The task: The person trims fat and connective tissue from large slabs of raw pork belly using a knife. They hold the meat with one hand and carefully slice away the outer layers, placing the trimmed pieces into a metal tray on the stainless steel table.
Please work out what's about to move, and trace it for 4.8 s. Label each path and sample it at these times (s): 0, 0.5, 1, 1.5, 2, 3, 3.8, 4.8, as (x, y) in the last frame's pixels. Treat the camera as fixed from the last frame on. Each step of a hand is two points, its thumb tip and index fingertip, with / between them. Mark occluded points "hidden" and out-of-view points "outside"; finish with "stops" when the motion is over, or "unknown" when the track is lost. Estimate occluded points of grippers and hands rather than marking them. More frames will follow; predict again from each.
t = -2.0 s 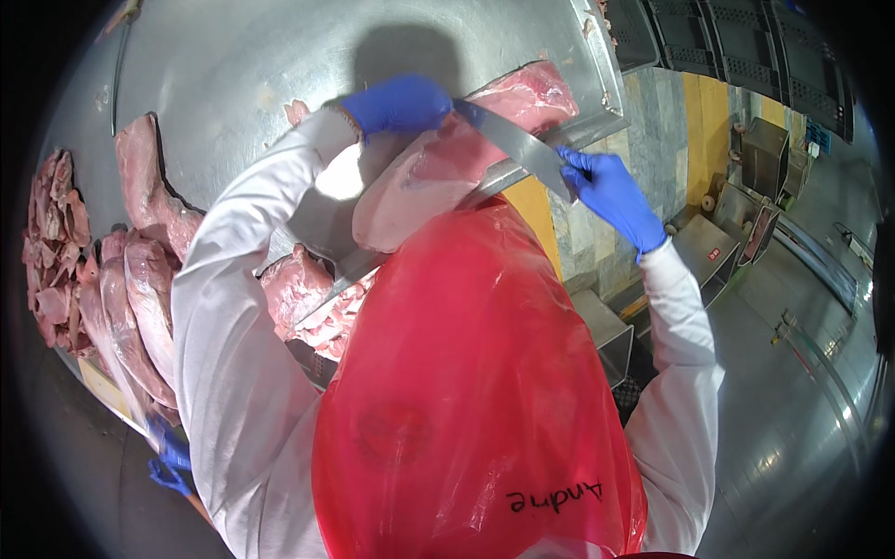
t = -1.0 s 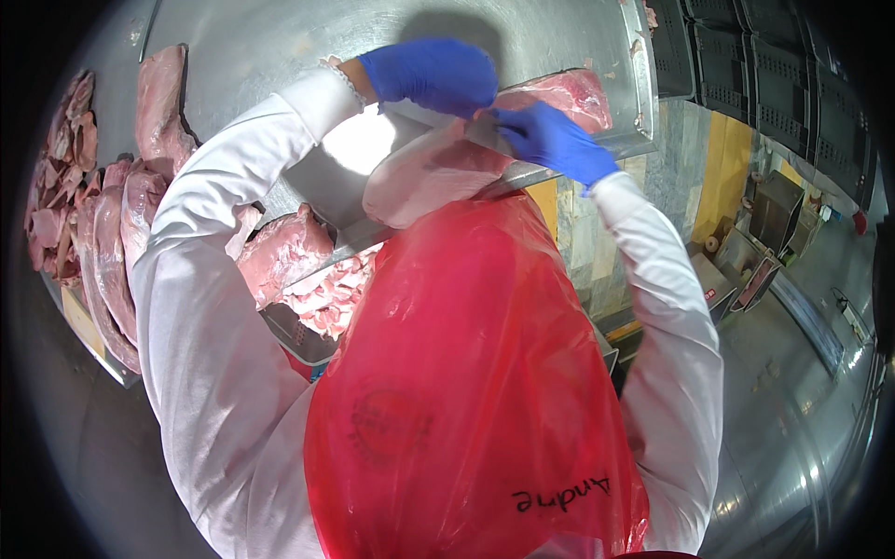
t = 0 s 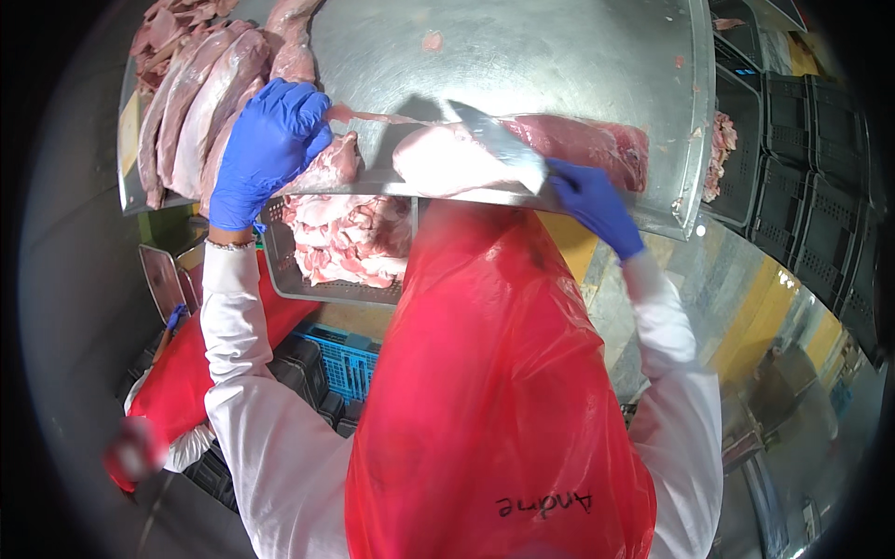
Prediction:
large butcher knife: (515, 152) (486, 167) (624, 217) (560, 206) (539, 208) (544, 242) (546, 254) (537, 241)
long pink pork slab: (529, 148) (529, 148) (526, 149) (523, 156) (522, 159) (520, 157) (525, 163) (522, 166)
thin strip of pork trimming: (361, 116) (199, 241) hidden hidden hidden hidden hidden hidden
left hand: (319, 128)/(322, 109) (251, 251)/(250, 252) (485, 184)/(484, 141) (472, 172)/(496, 149) (424, 197)/(418, 146) (420, 175)/(408, 153) (423, 187)/(407, 161) (426, 198)/(411, 170)
right hand: (554, 180)/(551, 165) (520, 187)/(511, 170) (627, 249)/(626, 235) (579, 257)/(583, 235) (562, 251)/(566, 222) (563, 289)/(569, 257) (564, 310)/(570, 274) (551, 266)/(546, 228)

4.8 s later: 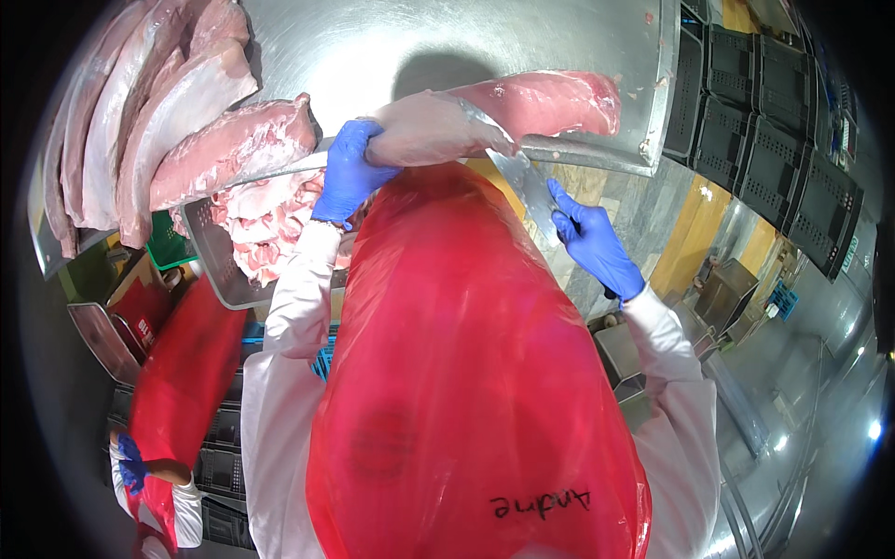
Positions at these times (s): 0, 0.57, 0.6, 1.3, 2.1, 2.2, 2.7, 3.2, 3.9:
large butcher knife: (531, 193) (571, 100) (576, 99) (508, 159) (466, 159) (437, 156) (363, 168) (518, 146) (487, 139)
small pork trimming: hidden hidden hidden (467, 131) (465, 109) (478, 112) outside (342, 254) hidden
left hand: (397, 162)/(379, 132) (474, 142)/(457, 117) (479, 141)/(465, 117) (468, 135)/(460, 120) (459, 107)/(463, 108) (470, 105)/(476, 98) (402, 20)/(433, 8) (346, 279)/(325, 262) (343, 277)/(335, 271)
right hand: (551, 216)/(539, 178) (585, 138)/(591, 105) (592, 138)/(598, 106) (524, 168)/(517, 138) (484, 166)/(466, 132) (446, 148)/(427, 122) (408, 177)/(390, 145) (552, 190)/(549, 158) (516, 176)/(514, 146)

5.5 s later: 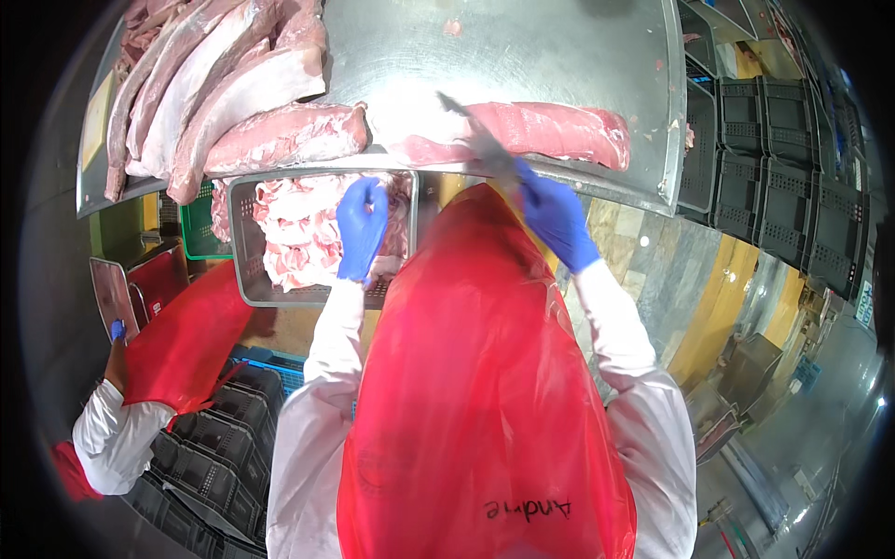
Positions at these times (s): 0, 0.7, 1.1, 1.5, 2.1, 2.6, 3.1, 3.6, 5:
large butcher knife: (491, 154) (490, 172) (461, 144) (425, 149) (350, 169) (572, 163) (576, 172) (574, 160) (507, 144)
ragged fatty pork trimming: hidden (428, 123) (444, 116) (425, 103) (405, 44) (370, 275) hidden hidden hidden
left hand: (383, 189)/(381, 182) (415, 136)/(421, 126) (446, 113)/(444, 99) (433, 94)/(424, 89) (404, 24)/(401, 24) (360, 275)/(354, 270) (395, 179)/(390, 173) (416, 154)/(407, 113) (416, 184)/(408, 160)
right hand: (520, 184)/(515, 152) (518, 209)/(517, 180) (474, 150)/(468, 131) (437, 152)/(429, 139) (388, 172)/(377, 152) (586, 187)/(582, 174) (594, 208)/(596, 182) (611, 187)/(598, 163) (550, 158)/(528, 135)

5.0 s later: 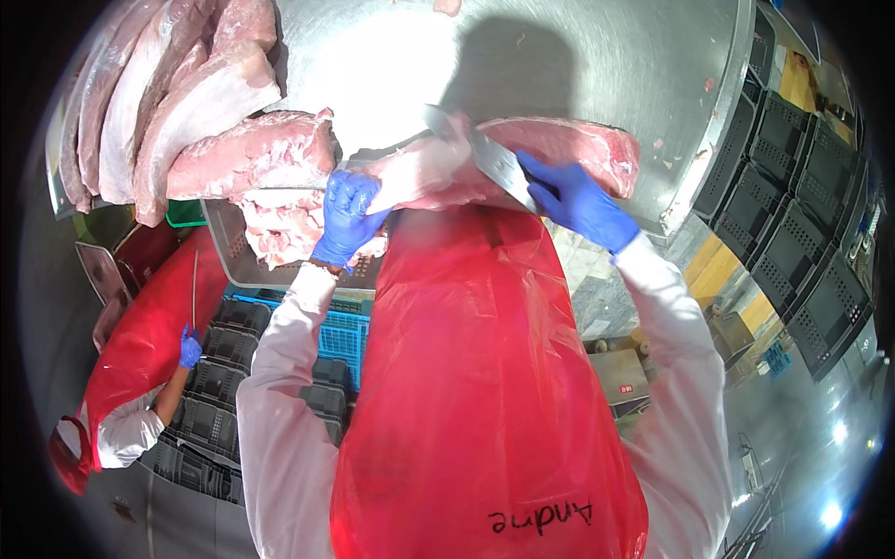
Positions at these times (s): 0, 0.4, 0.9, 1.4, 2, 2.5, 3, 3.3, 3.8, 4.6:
large butcher knife: (499, 166) (480, 161) (473, 173) (484, 172) (576, 166) (500, 139) (435, 148) (421, 140) (495, 59) (462, 154)
long pink pork slab: (496, 161) (491, 163) (478, 157) (477, 147) (509, 123) (509, 126) (518, 128) (519, 136) (502, 127) (502, 127)
long strip of pork fat and membrane: (445, 151) (445, 151) (445, 151) (445, 151) (448, 101) (467, 124) (459, 141) (432, 171) (70, 399) hidden
left hand: (393, 202)/(382, 187) (390, 201)/(379, 180) (377, 182)/(353, 157) (383, 182)/(367, 159) (467, 102)/(458, 87) (467, 123)/(481, 102) (455, 126)/(472, 106) (424, 122)/(436, 93) (104, 364)/(95, 353) (345, 260)/(339, 253)
right hand: (545, 192)/(526, 159) (516, 182)/(497, 149) (498, 186)/(483, 152) (527, 201)/(517, 162) (593, 218)/(605, 181) (526, 148)/(510, 120) (466, 158)/(445, 127) (443, 156)/(424, 138) (536, 117)/(533, 80) (487, 174)/(478, 139)

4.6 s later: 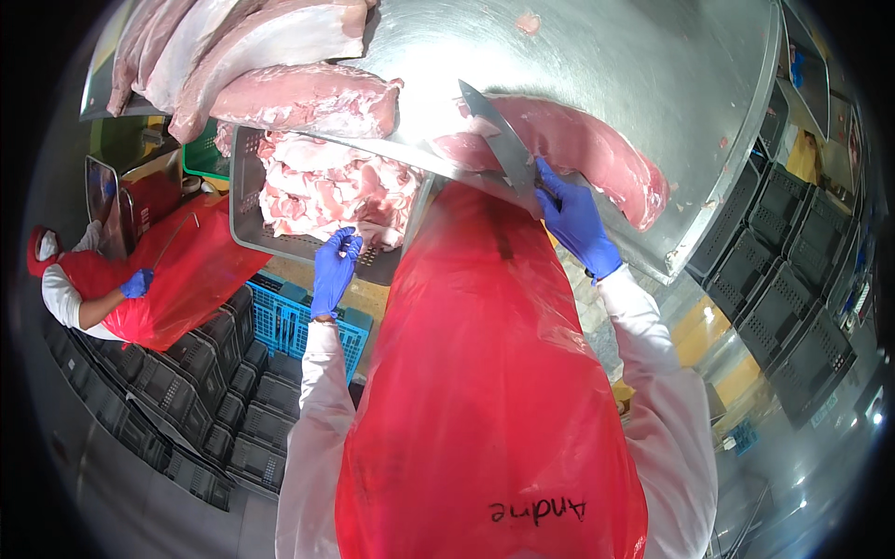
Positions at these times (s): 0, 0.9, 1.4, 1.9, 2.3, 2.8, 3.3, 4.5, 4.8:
large butcher knife: (512, 154) (550, 100) (505, 156) (463, 119) (448, 112) (466, 168) (547, 147) (474, 146) (457, 141)
long pink pork slab: (552, 138) (531, 131) (541, 135) (540, 135) (540, 135) (540, 135) (532, 136) stops
left hand: (360, 240)/(354, 233) (457, 110)/(448, 95) (429, 103)/(420, 95) (399, 80)/(397, 79) (371, 130)/(371, 134) (360, 137)/(360, 135) (419, 104)/(414, 104) (409, 159)/(395, 171) (405, 159)/(393, 172)
right hand: (530, 178)/(529, 144) (571, 161)/(579, 124) (525, 191)/(526, 154) (482, 163)/(487, 134) (462, 161)/(471, 128) (501, 200)/(496, 168) (564, 202)/(571, 184) (513, 170)/(499, 146) (499, 167)/(483, 140)

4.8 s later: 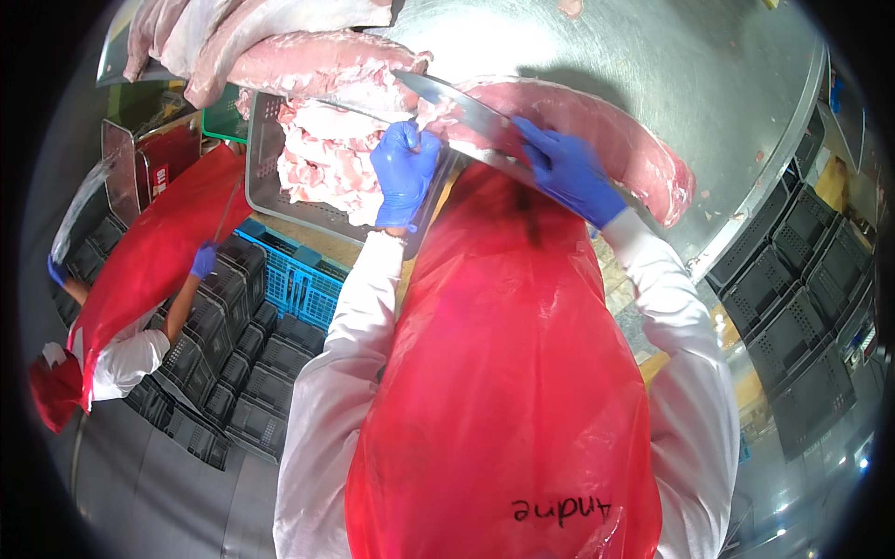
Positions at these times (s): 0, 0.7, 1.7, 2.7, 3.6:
large butcher knife: (485, 120) (446, 102) (518, 113) (481, 76) (462, 114)
long pink pork slab: (566, 126) (544, 108) (547, 114) (556, 122) (550, 131)
left hand: (429, 134)/(416, 147) (438, 137)/(432, 151) (455, 130)/(446, 116) (448, 139)/(433, 154) (430, 147)/(417, 144)
right hand: (528, 151)/(513, 122) (524, 120)/(483, 97) (577, 135)/(561, 110) (535, 81)/(517, 68) (495, 105)/(483, 106)

